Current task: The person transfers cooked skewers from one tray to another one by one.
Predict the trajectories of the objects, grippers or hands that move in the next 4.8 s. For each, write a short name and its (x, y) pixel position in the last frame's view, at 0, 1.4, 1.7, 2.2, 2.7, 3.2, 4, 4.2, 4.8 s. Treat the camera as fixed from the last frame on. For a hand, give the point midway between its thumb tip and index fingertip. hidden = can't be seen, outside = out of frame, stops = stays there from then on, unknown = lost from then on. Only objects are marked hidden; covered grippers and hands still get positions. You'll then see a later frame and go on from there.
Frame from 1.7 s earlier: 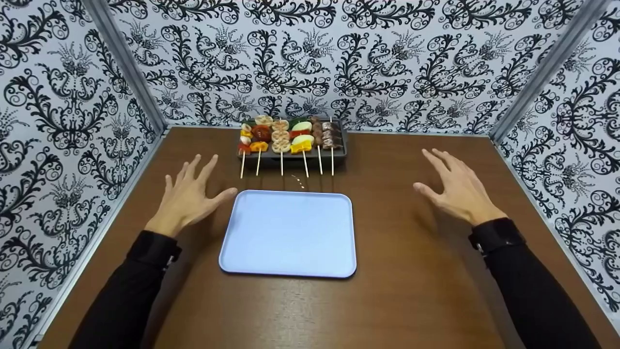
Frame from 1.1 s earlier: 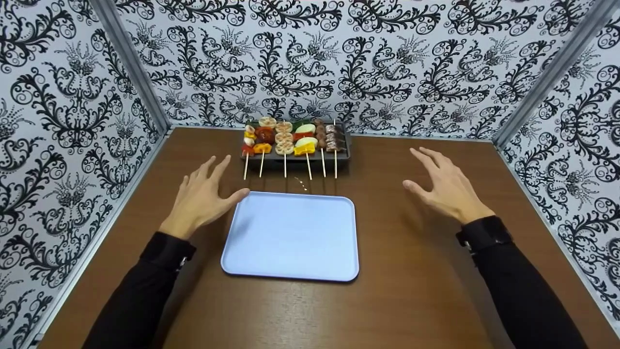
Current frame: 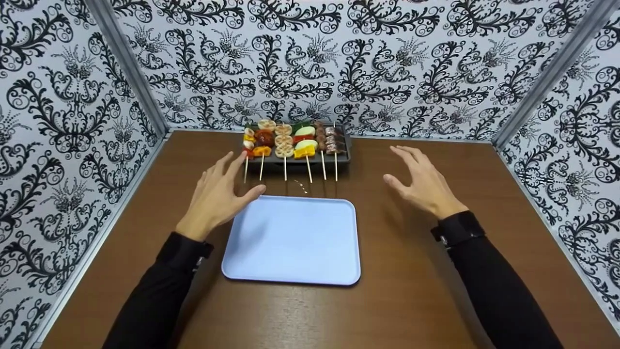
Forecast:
left hand: (256, 171) (275, 183) (279, 186) (287, 192) (297, 201) (303, 206) (310, 213) (309, 212) (296, 208)
right hand: (390, 164) (359, 159) (353, 160) (346, 159) (342, 162) (337, 166) (336, 171) stops

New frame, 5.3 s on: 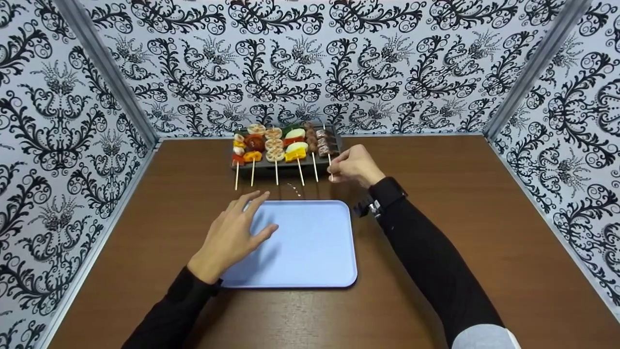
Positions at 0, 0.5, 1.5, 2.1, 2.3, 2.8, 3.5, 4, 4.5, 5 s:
silver fish skewer: (326, 142) (327, 143) (342, 143) (346, 155) (347, 160) (344, 181) (337, 214) (337, 226) (337, 232) (336, 233)
left hand: (275, 212) (263, 214) (237, 216) (233, 222) stops
right hand: (331, 173) (333, 171) (347, 175) (353, 192) (355, 199) (355, 222) (347, 257) (347, 269) (346, 276) (342, 274)

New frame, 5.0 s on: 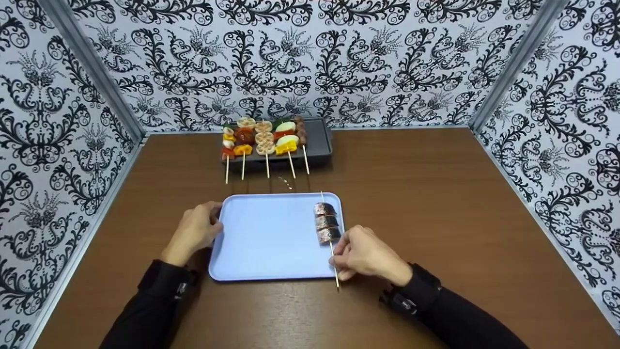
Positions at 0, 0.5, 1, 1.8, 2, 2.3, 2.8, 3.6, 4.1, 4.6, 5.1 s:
right hand: (334, 264) (332, 262) (337, 246) (345, 193) (342, 185) (336, 176) (328, 166) (306, 158) (303, 157) (307, 161) (314, 165)

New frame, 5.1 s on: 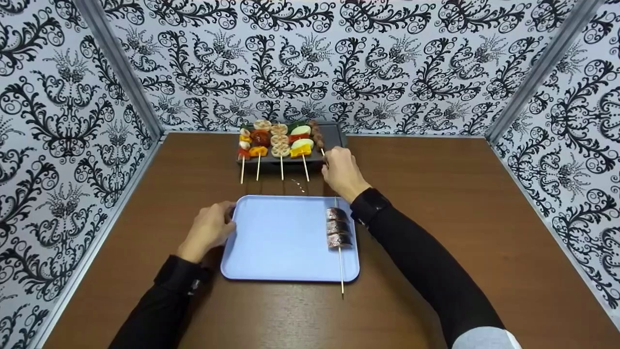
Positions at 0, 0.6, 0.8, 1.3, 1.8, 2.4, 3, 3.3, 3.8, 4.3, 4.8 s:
brown meatball skewer: (317, 136) (320, 138) (322, 139) (327, 142) (329, 143) (332, 144) (333, 149) (333, 154) (331, 169) (327, 181) (322, 198)
right hand: (328, 169) (336, 169) (339, 171) (341, 176) (340, 177) (341, 181) (341, 188) (340, 195) (339, 213) (338, 231) (334, 249)

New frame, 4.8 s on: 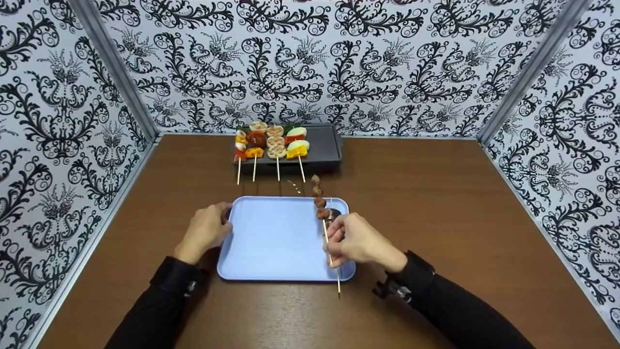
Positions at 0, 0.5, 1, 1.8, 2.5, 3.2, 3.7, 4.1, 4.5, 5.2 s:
brown meatball skewer: (319, 198) (316, 210) (314, 216) (313, 219) stops
right hand: (331, 249) (325, 260) (322, 266) (314, 268) (309, 267) (340, 228) (354, 210) (351, 216) (351, 221) (349, 225)

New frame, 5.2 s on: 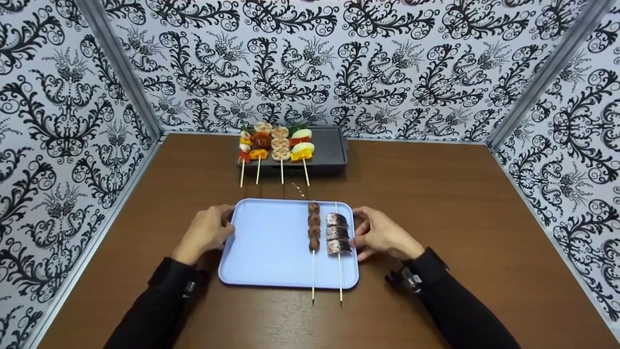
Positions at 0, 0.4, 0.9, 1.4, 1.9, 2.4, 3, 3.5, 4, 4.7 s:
small mixed vegetable skewer: (244, 145) (244, 145) (244, 145) (244, 145) (245, 145) (245, 145) (244, 147) (239, 144) (244, 144) (259, 156)
left hand: (234, 220) (234, 219) (229, 195) (242, 176) (244, 170) (247, 174) (243, 174) (241, 175) (244, 180) (257, 199)

